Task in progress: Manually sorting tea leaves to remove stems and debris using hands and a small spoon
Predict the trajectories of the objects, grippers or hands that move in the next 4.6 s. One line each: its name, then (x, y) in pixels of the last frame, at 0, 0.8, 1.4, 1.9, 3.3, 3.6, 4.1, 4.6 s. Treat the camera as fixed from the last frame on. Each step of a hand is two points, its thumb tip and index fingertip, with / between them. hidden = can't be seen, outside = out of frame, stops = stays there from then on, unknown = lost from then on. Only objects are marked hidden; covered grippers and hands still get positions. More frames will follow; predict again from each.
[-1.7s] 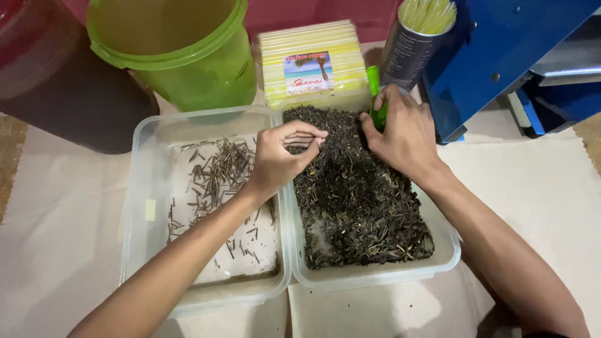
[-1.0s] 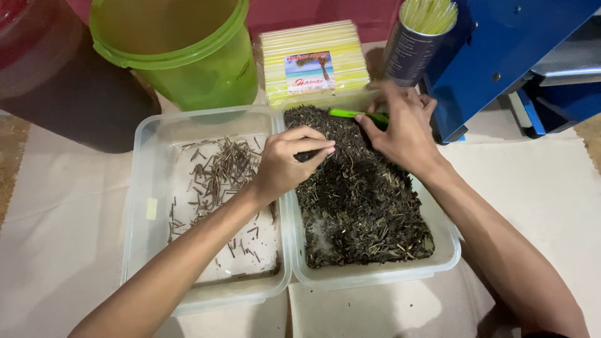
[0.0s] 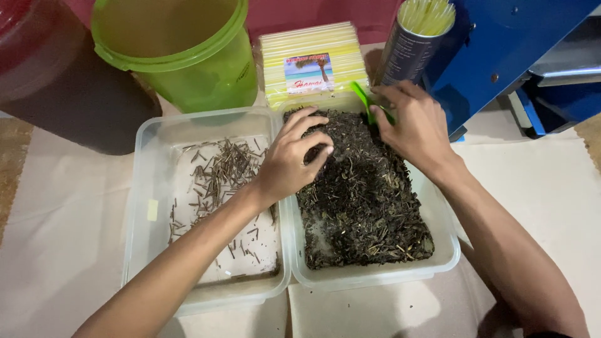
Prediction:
green plastic spoon: (373, 106) (356, 116) (402, 119) (411, 197) (374, 180) (382, 190) (370, 181) (368, 172)
right hand: (377, 110)/(375, 95) (361, 127)/(354, 107) (401, 114)/(398, 99) (421, 206)/(422, 179) (381, 185)/(385, 151) (387, 197)/(405, 186) (396, 168)/(400, 171) (392, 161)/(396, 160)

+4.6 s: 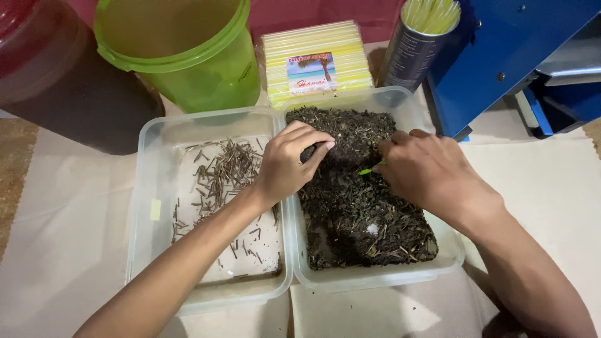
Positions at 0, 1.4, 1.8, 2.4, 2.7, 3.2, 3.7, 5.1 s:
green plastic spoon: (369, 171) (395, 127) (393, 127) (391, 127) (391, 126) (391, 126) (361, 119) (392, 136)
left hand: (330, 141)/(333, 142) (328, 144)/(329, 131) (332, 151)/(329, 147) (325, 153)/(330, 142) (327, 148)/(329, 141) (327, 150)/(329, 141) (324, 145)/(324, 140) (322, 136)/(324, 130)
right hand: (393, 160)/(398, 159) (402, 133)/(415, 119) (396, 134)/(412, 118) (395, 133)/(410, 117) (394, 134)/(411, 118) (394, 133)/(408, 118) (373, 126)/(382, 117) (413, 132)/(416, 137)

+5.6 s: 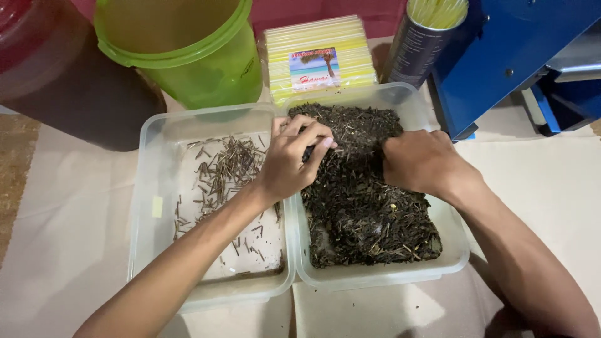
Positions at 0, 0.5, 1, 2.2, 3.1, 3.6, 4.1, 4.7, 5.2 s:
green plastic spoon: hidden hidden hidden (372, 115) (368, 122) (366, 122) (387, 113) (393, 104) (393, 110)
right hand: (386, 169)/(405, 169) (379, 164)/(384, 163) (403, 141)/(398, 147) (398, 120)/(400, 119) (392, 123)/(392, 116) (392, 122)/(390, 113) (413, 112)/(411, 97) (416, 115)/(412, 100) (421, 126)/(415, 123)

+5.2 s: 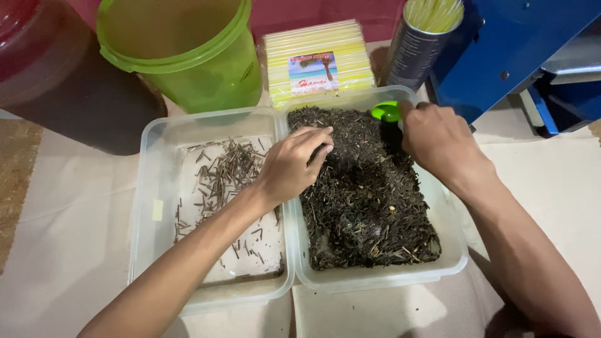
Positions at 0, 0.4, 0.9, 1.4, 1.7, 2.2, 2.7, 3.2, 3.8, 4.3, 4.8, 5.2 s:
green plastic spoon: (390, 112) (370, 119) (370, 126) (370, 135) (362, 147) (368, 239) (350, 209) (364, 139) (407, 117) (402, 112) (398, 105) (398, 105)
left hand: (328, 146)/(332, 146) (331, 151)/(336, 152) (333, 150)/(336, 150) (317, 130)/(319, 125) (325, 137)/(323, 137) (329, 140)/(319, 148) (328, 139)/(326, 145) (322, 136)/(324, 130) (323, 133)/(320, 134) (325, 136)/(324, 131) (319, 139)/(320, 140) (315, 136)/(325, 131)
right hand: (418, 126)/(412, 124) (393, 133)/(393, 134) (382, 155)/(365, 150) (379, 141)/(373, 137) (381, 153)/(375, 140) (392, 238)/(369, 234) (380, 200)/(354, 212) (391, 150)/(371, 136) (416, 102)/(421, 98) (406, 94)/(421, 46) (331, 187)/(319, 183) (338, 202)/(336, 204)

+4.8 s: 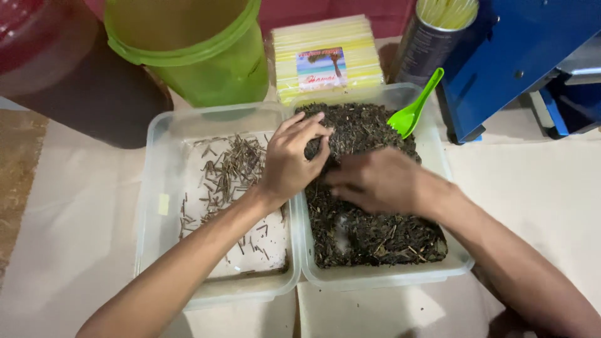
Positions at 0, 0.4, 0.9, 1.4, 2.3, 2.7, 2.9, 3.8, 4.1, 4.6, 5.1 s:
left hand: (327, 137)/(328, 138) (323, 133)/(333, 128) (317, 128)/(331, 119) (318, 127)/(329, 122) (327, 139)/(337, 130) (329, 140)/(341, 132) (329, 139)/(341, 131) (327, 130)/(327, 129) stops
right hand: (338, 185)/(326, 181) (344, 200)/(342, 202) (346, 175)/(331, 175) (342, 162)/(336, 161) (351, 137)/(343, 130) (350, 139)/(343, 136) (349, 140)/(343, 137) (343, 222)/(351, 203) (344, 220)/(349, 206) (357, 152)/(361, 146) (363, 160)/(359, 153)

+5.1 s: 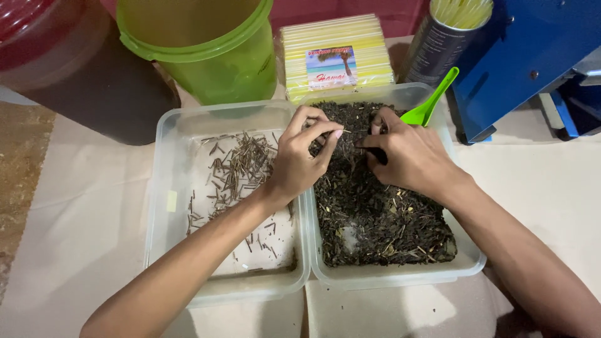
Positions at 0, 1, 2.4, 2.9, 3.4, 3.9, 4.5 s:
left hand: (338, 129)/(341, 128) (338, 129)/(340, 127) (338, 132)/(343, 129) (336, 130)/(338, 126) (341, 136)/(348, 130) (345, 142)/(349, 138) (342, 138)/(350, 133)
right hand: (373, 160)/(370, 152) (368, 155)/(360, 157) (367, 135)/(362, 130) (372, 135)/(368, 126) (364, 140)/(356, 133) (361, 145)/(356, 138) (364, 138)/(354, 133)

